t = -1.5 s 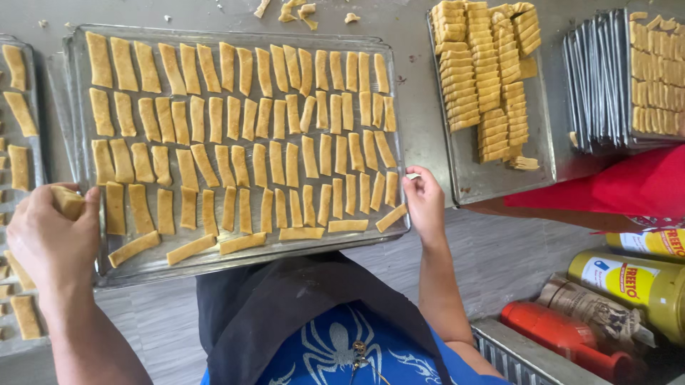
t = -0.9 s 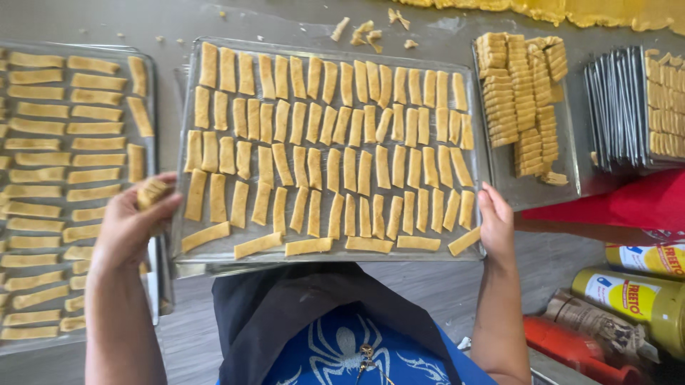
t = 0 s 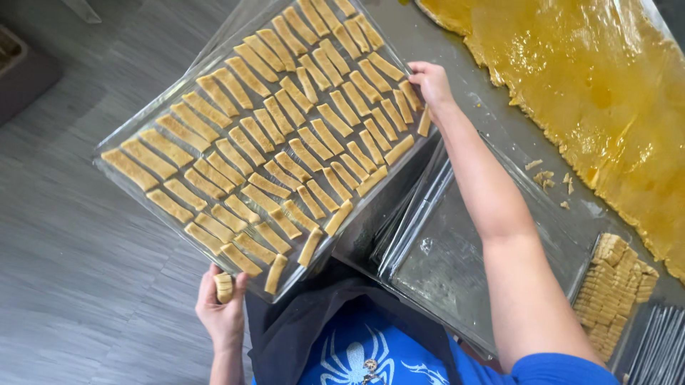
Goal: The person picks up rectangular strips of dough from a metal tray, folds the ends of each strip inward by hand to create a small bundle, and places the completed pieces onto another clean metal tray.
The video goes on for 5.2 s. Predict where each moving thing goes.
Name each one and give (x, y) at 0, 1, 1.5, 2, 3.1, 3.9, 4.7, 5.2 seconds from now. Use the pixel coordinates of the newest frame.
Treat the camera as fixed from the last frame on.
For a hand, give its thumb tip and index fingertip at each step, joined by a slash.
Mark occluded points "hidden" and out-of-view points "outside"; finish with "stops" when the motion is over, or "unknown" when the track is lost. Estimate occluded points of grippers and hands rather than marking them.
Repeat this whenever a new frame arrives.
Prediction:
metal tray filled with dough strips: (273, 144) (318, 54) stops
small bunch of dough strips: (224, 287) (499, 179) (499, 155) (497, 141) (520, 128) (517, 138) (541, 145) hidden
dough strip: hidden hidden hidden (546, 144) hidden hidden (566, 107) (566, 107)
dough strip: hidden hidden hidden hidden (576, 171) hidden hidden (621, 152)
dough strip: hidden hidden hidden hidden hidden (605, 162) (620, 165) (631, 168)
left hand: (245, 274)/(224, 259) (505, 170)/(510, 157) (509, 141)/(509, 130) (507, 128)/(517, 118) (533, 108)/(543, 107) (541, 122)/(546, 114) (555, 105)/(549, 95) (498, 166)/(522, 151)
right hand: (413, 80)/(402, 73) (529, 190)/(555, 171) (527, 173)/(550, 173) (539, 136)/(555, 130) (534, 169)/(549, 161) (549, 149)/(570, 149) (543, 151)/(572, 139) (538, 175)/(568, 169)

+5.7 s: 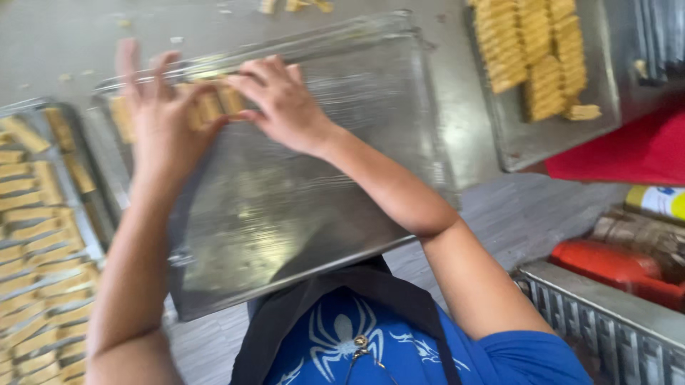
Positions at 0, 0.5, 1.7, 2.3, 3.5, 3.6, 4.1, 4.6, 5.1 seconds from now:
thick stack of dough strips: (544, 90) (544, 90) (478, 92) (285, 150) (257, 105) (247, 105) (259, 105) (270, 100) (275, 88)
left hand: (221, 125)/(209, 101) (420, 138)/(434, 108) (421, 72)/(411, 34) (290, 132)/(292, 111) (285, 104)/(249, 89) (277, 103)/(241, 87) (287, 101)/(252, 82) (298, 101)/(265, 80) (300, 90)/(269, 69)
right hand: (236, 119)/(222, 84) (485, 140)/(481, 136) (459, 119)/(448, 81) (306, 146)/(269, 107) (291, 93)/(292, 84) (310, 89)/(309, 77) (286, 85)/(292, 78) (300, 72)/(295, 50) (324, 61)/(326, 43)

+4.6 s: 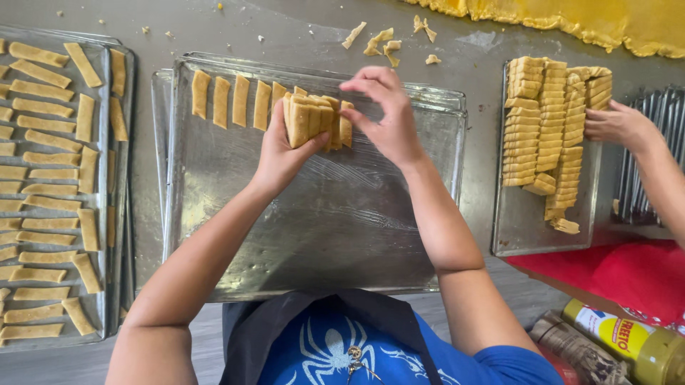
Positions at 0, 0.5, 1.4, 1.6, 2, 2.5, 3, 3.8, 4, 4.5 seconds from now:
thick stack of dough strips: (309, 120) (315, 113) (329, 116) (323, 111) (338, 122) (329, 116) (329, 116) (341, 116) stops
dough strip: hidden (365, 117) hidden hidden hidden hidden hidden hidden (289, 112) (289, 112)
dough strip: hidden hidden hidden hidden (387, 126) (386, 128) (323, 115) stops
left hand: (327, 135)/(306, 106) (332, 127)/(314, 99) (343, 131)/(330, 99) (340, 126)/(327, 95) (343, 134)/(349, 106) (336, 128)/(347, 101) (334, 129)/(339, 98) (346, 119)/(347, 96) (352, 124)/(350, 96) (350, 118)/(346, 91)
right hand: (340, 112)/(345, 93) (362, 113)/(370, 100) (354, 112)/(360, 97) (366, 128)/(376, 123) (368, 116)/(379, 110) (374, 118)/(384, 112) (364, 131)/(367, 115) (377, 118)/(387, 104) (369, 121)/(376, 104) (381, 112)/(391, 104)

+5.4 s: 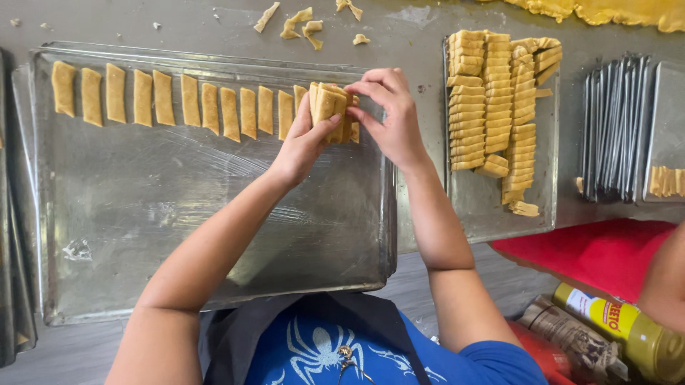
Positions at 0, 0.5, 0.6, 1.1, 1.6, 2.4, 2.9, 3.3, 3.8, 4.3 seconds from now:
thick stack of dough strips: (329, 109) (331, 112) (334, 111) (349, 108) (340, 105) (281, 126) (253, 141) (228, 149) (235, 144) (240, 136)
dough strip: hidden (364, 115) (383, 118) stops
dough strip: hidden hidden hidden (371, 124) (398, 119) stops
dough strip: hidden hidden hidden hidden (383, 130) (405, 123) stops
dough strip: hidden hidden hidden hidden hidden hidden hidden (274, 159) (264, 149) (264, 149)
left hand: (334, 119)/(333, 91) (335, 117)/(335, 89) (338, 119)/(336, 89) (355, 116)/(355, 87) (342, 105)/(345, 83) (281, 129)/(288, 102) (250, 144)/(254, 113) (227, 153)/(233, 122) (234, 150)/(239, 116) (240, 143)/(244, 109)
right hand: (348, 110)/(353, 93) (362, 105)/(370, 93) (359, 107)/(366, 90) (388, 121)/(395, 114) (403, 122)/(410, 112) (452, 95)/(456, 95) (279, 156)/(280, 146) (279, 142)/(282, 133) (269, 128)/(268, 113) (299, 148)/(302, 136)

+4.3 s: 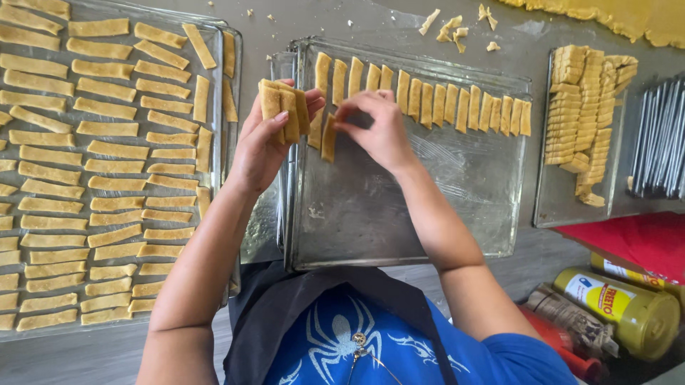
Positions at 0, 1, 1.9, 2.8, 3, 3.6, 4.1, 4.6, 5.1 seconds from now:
thick stack of dough strips: (284, 110) (279, 100) (306, 113) (314, 116) (305, 112) (311, 107) (315, 113) (345, 118) (331, 111)
dough strip: (329, 138) (294, 110) stops
dough strip: hidden (338, 139) (288, 117) stops
dough strip: hidden hidden (343, 128) hidden hidden hidden hidden (326, 113) (326, 113)
dough strip: hidden hidden hidden (350, 116) (353, 150) (352, 116) stops
dough strip: hidden hidden hidden hidden hidden (364, 143) (359, 126) stops
left hand: (285, 118)/(290, 82) (275, 100)/(280, 68) (302, 108)/(309, 81) (308, 106)/(320, 84) (297, 103)/(307, 80) (305, 93)/(319, 77) (310, 100)/(324, 83) (341, 104)/(359, 92) (327, 96)/(343, 84)
right hand: (337, 129)/(343, 118) (338, 130)/(340, 119) (336, 122)/(348, 105) (337, 124)/(348, 115) (356, 143)/(361, 133) (361, 145)/(368, 133) (368, 150)/(373, 136) (356, 119)/(367, 106) (361, 131)/(367, 123)

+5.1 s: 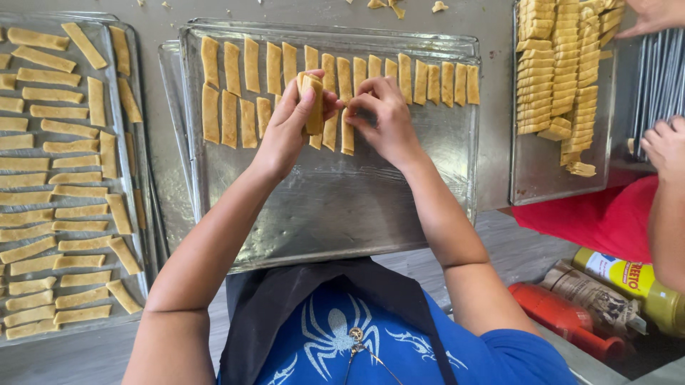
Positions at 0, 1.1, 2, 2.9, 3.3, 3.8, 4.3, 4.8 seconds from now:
thick stack of dough strips: (311, 103) (327, 138) (317, 120) (316, 119) (311, 113) (329, 115) (322, 104) (316, 93)
dough strip: (348, 132) hidden hidden hidden hidden (267, 132) stops
dough strip: hidden (354, 106) (283, 121) stops
dough strip: hidden hidden (356, 148) (337, 134) hidden hidden hidden hidden
left hand: (304, 89)/(320, 73) (332, 137)/(337, 127) (322, 107)/(332, 93) (315, 101)/(327, 88) (306, 97)/(325, 85) (327, 99)/(348, 89) (316, 87)/(330, 68) (302, 72)/(330, 64)
right hand: (348, 119)/(352, 110) (361, 103)/(363, 102) (365, 144)/(370, 137) (349, 123)/(356, 104) (348, 138)/(354, 128) (337, 110)/(340, 96) (349, 106)/(358, 86) (360, 128)/(363, 112)

